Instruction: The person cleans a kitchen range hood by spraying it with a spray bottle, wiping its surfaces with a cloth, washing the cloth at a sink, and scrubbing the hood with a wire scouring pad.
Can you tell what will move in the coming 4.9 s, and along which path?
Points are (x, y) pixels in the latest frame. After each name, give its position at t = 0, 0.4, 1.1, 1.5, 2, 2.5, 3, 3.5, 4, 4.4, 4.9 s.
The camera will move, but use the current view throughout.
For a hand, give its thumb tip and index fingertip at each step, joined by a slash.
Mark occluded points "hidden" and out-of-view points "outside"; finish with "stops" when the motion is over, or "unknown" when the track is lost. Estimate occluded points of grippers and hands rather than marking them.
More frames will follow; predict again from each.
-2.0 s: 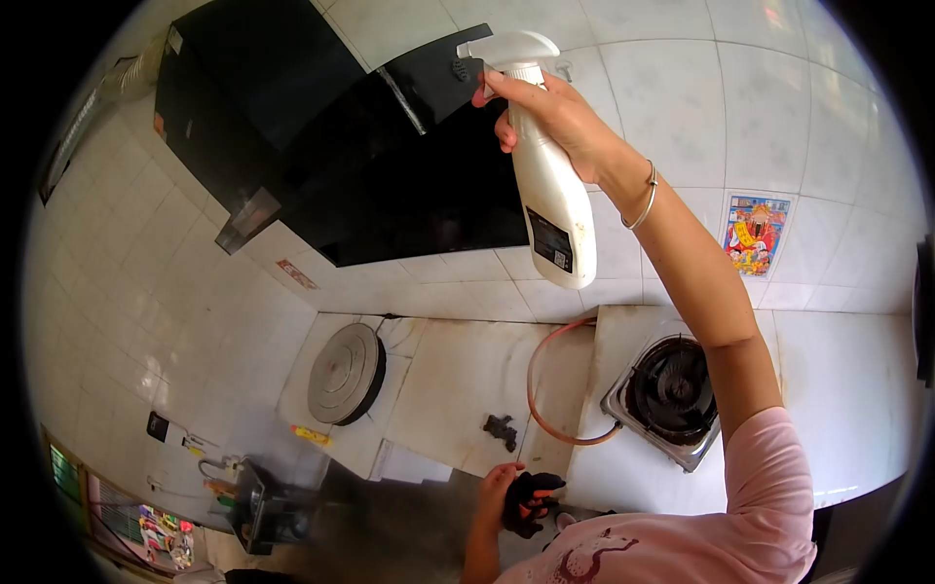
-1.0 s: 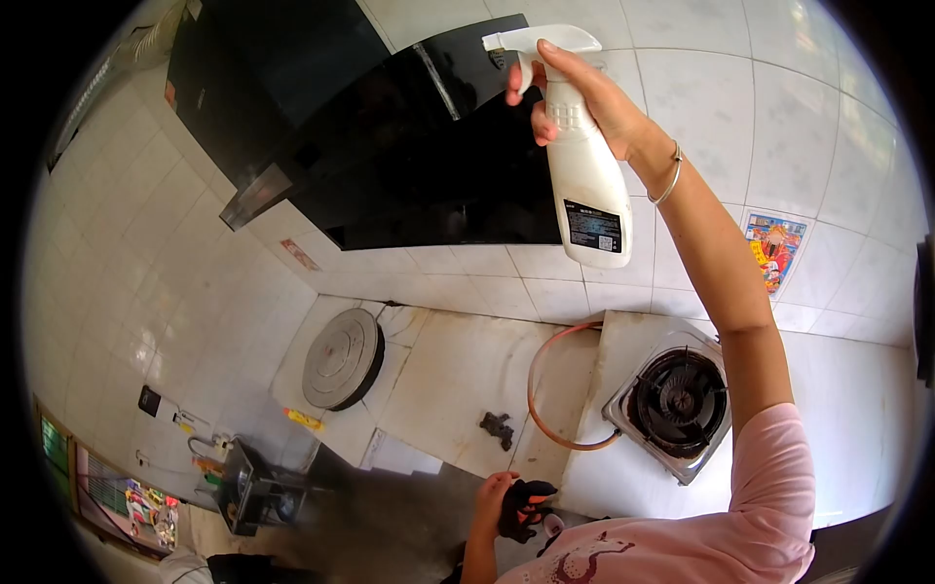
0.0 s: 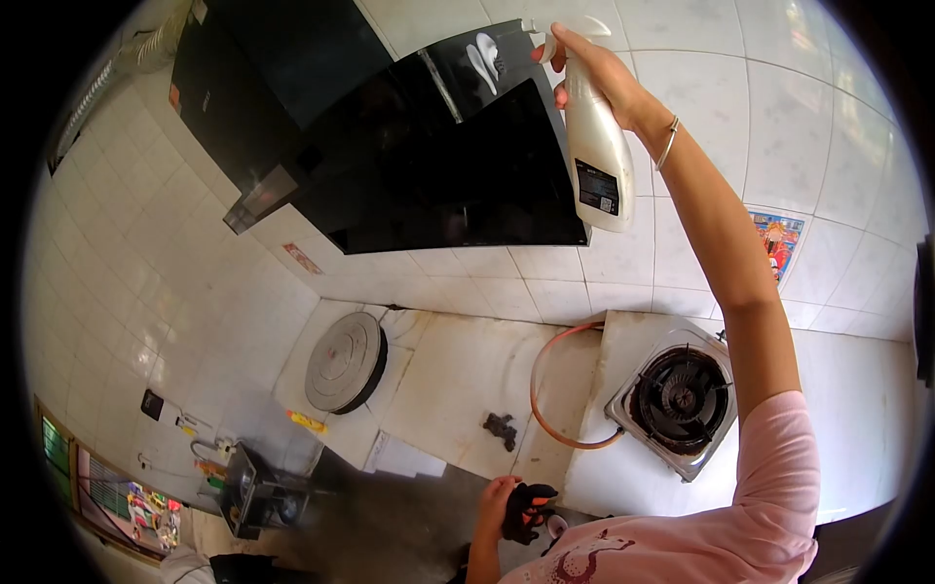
white spray bottle: (593, 131) (605, 118) (616, 110) (633, 141) (648, 204) (621, 166) (607, 150) (624, 135) (649, 231) (646, 278) (638, 280)
orange and black cloth: (529, 511) (528, 511) (527, 512) (527, 512) (527, 518) (530, 517) (523, 523) (518, 530) (520, 527) (521, 523) (522, 518)
left hand: (510, 474)/(517, 475) (507, 476)/(513, 476) (505, 476)/(513, 477) (508, 477)/(516, 478) (507, 483)/(516, 484) (512, 481)/(520, 483) (506, 488)/(516, 489) (499, 494)/(509, 495) (502, 492)/(512, 494) (501, 490)/(510, 491) (503, 485)/(512, 485)
right hand: (550, 27)/(548, 62) (552, 19)/(552, 50) (567, 16)/(574, 45) (577, 53)/(587, 79) (597, 126)/(605, 151) (566, 58)/(565, 98) (550, 31)/(544, 70) (568, 32)/(574, 57) (607, 152)/(613, 173) (610, 209)/(616, 229) (599, 214)/(607, 232)

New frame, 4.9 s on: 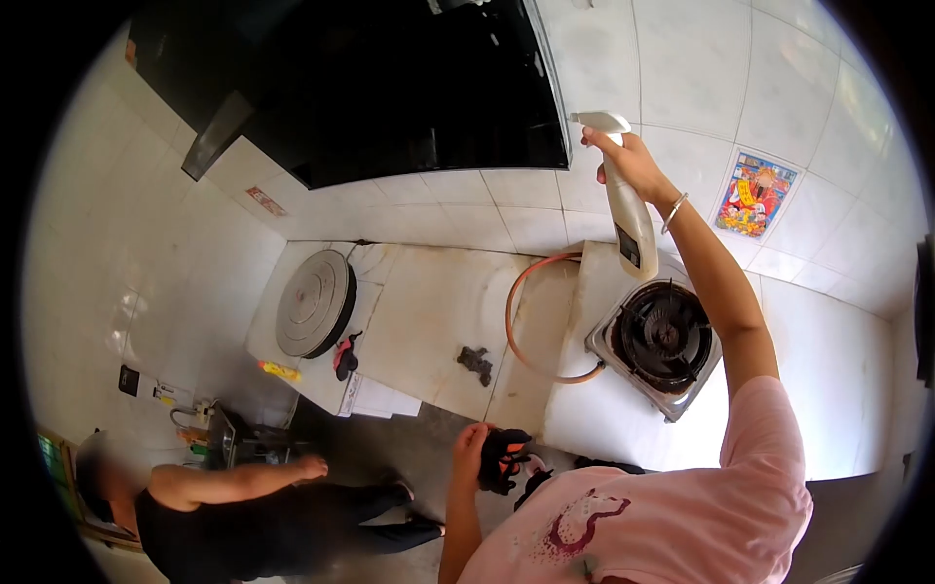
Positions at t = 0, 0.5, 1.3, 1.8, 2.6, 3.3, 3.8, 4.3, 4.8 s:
white spray bottle: (627, 201) (563, 159) (391, 191) (335, 190) (291, 211) (353, 170) (237, 220) (220, 231) (178, 202)
orange and black cloth: (504, 458) (455, 449) (395, 462) (365, 436) (324, 416) (334, 400) (320, 416) stops
left hand: (482, 423)/(491, 423) (438, 415)/(447, 415) (375, 433)/(384, 433) (350, 412)/(360, 414) (314, 392)/(323, 395) (324, 374)/(335, 377) (309, 389)/(319, 391) stops
right hand: (586, 129)/(594, 150) (494, 92)/(528, 95) (346, 180)/(366, 153) (295, 182)/(312, 159) (278, 215)/(288, 198) (323, 157)/(343, 130) (213, 207)/(219, 183) (199, 224)/(203, 201) (141, 182)/(152, 147)

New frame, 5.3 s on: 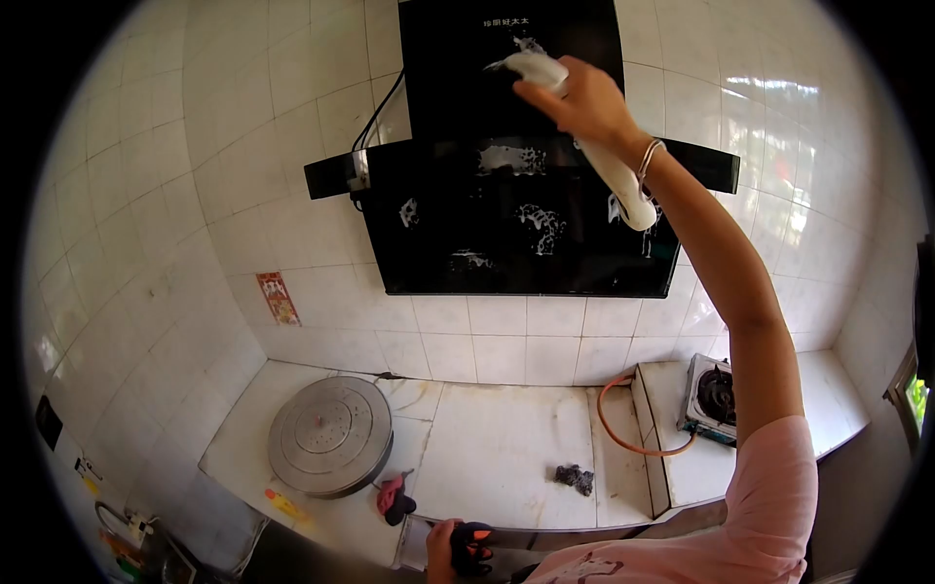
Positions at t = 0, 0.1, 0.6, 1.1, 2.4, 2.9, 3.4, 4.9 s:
white spray bottle: (599, 149) (588, 157) (634, 82) (680, 150) (505, 235) (480, 293) (635, 312) (642, 294)
orange and black cloth: (470, 547) (469, 548) (467, 545) (467, 542) (443, 543) (453, 555) (463, 525) (497, 524)
left hand: (447, 516)/(460, 519) (445, 517)/(458, 519) (443, 516)/(456, 518) (442, 510)/(453, 510) (419, 515)/(430, 518) (430, 527)/(441, 532) (447, 495)/(458, 500) (473, 493)/(485, 498)
right hand: (520, 86)/(553, 84) (503, 110)/(535, 99) outside/(606, 10) (620, 80)/(639, 88) (429, 227)/(439, 203) (434, 296)/(442, 279) (609, 299)/(620, 291) (608, 263)/(622, 252)

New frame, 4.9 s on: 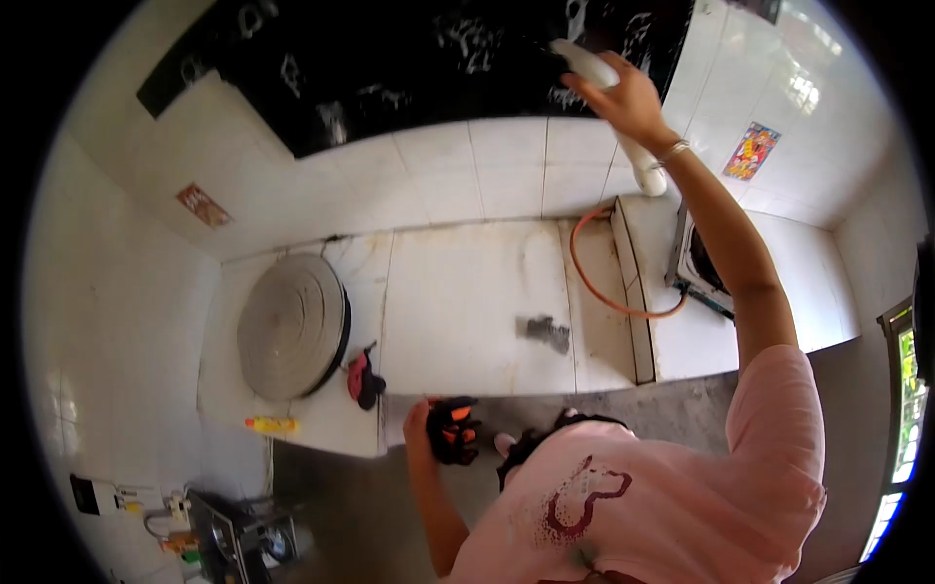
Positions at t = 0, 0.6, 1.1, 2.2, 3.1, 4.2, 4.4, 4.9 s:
white spray bottle: (625, 126) (531, 312) (488, 321) (495, 326) stops
orange and black cloth: (453, 429) (464, 423) (452, 433) (426, 410) (422, 357) (441, 98) outside hidden
left hand: (420, 398)/(437, 396) (435, 393)/(455, 394) (437, 397)/(452, 403) (395, 390)/(405, 384) (359, 386)/(354, 381) (217, 113)/(201, 74) (167, 80)/(154, 62) (158, 72)/(153, 62)
right hand: (568, 79)/(592, 64) (515, 294)/(527, 281) (480, 322)/(484, 306) (545, 362)/(552, 378) (472, 320)/(439, 322) (402, 67)/outside unknown

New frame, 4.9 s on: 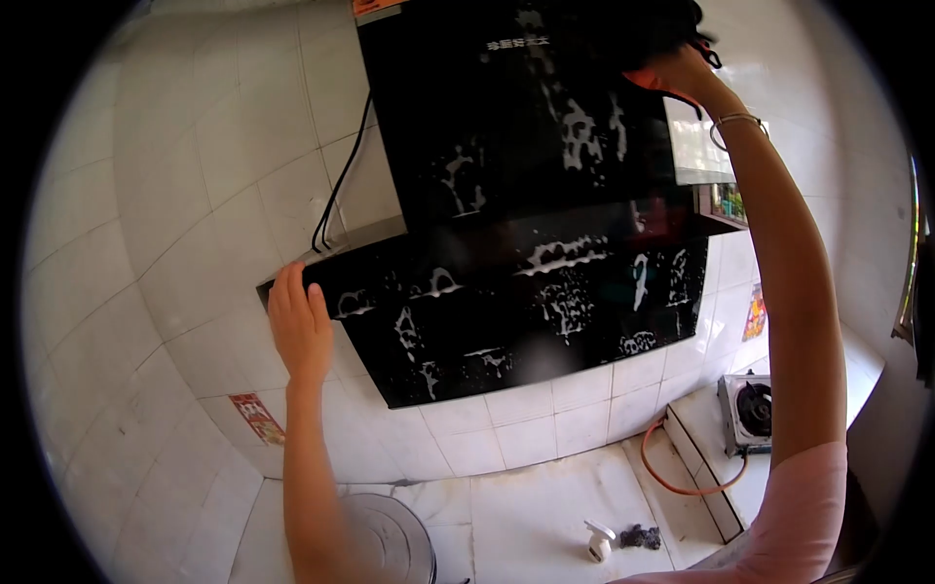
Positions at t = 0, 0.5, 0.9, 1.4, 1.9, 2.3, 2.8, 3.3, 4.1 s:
orange and black cloth: (654, 44) (392, 55) (447, 71) (651, 123) (406, 130) (449, 152) (700, 137) (709, 180) (455, 166)
right hand: (642, 50)/(636, 41) (422, 45)/(424, 26) (494, 63)/(486, 48) (621, 102)/(617, 79) (429, 136)/(417, 100) (502, 146)/(503, 121) (688, 140)/(678, 123) (699, 119)/(693, 119) (461, 173)/(437, 150)

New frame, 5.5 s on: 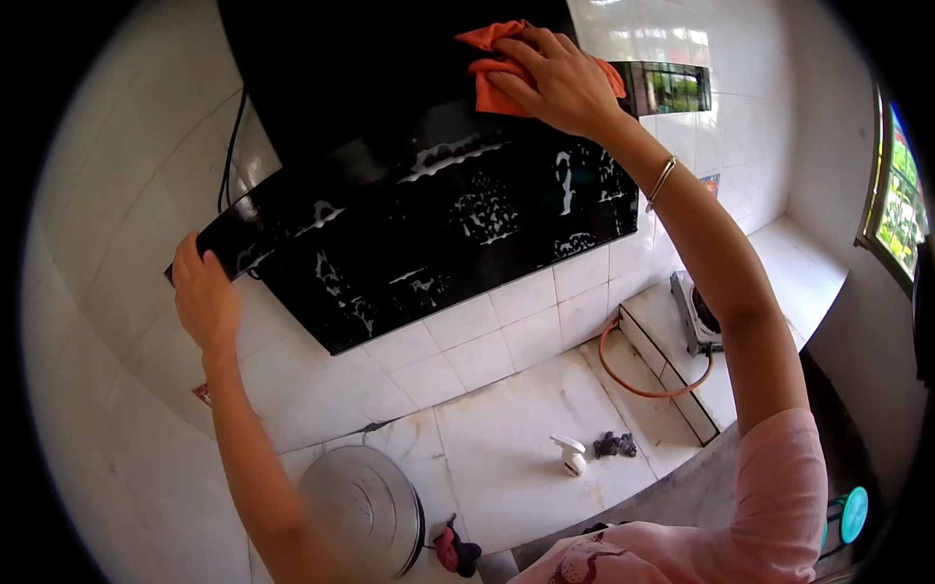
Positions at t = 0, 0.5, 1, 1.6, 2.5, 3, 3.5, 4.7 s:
orange and black cloth: (526, 70) (667, 49) (432, 157) (666, 105) (188, 289) (366, 194) (645, 121) (137, 300)
left hand: (206, 248)/(193, 230) (207, 246)/(193, 230) (207, 244)/(194, 228) (207, 242)/(192, 228) (158, 420)/(178, 386) (206, 420)/(244, 392) (272, 392)/(326, 379) (147, 301)/(127, 277)
right hand: (501, 72)/(505, 34) (660, 61)/(664, 41) (444, 184)/(438, 150) (651, 117)/(670, 86) (210, 295)/(190, 309) (375, 209)/(355, 216) (655, 129)/(645, 123) (343, 151)/(340, 151)

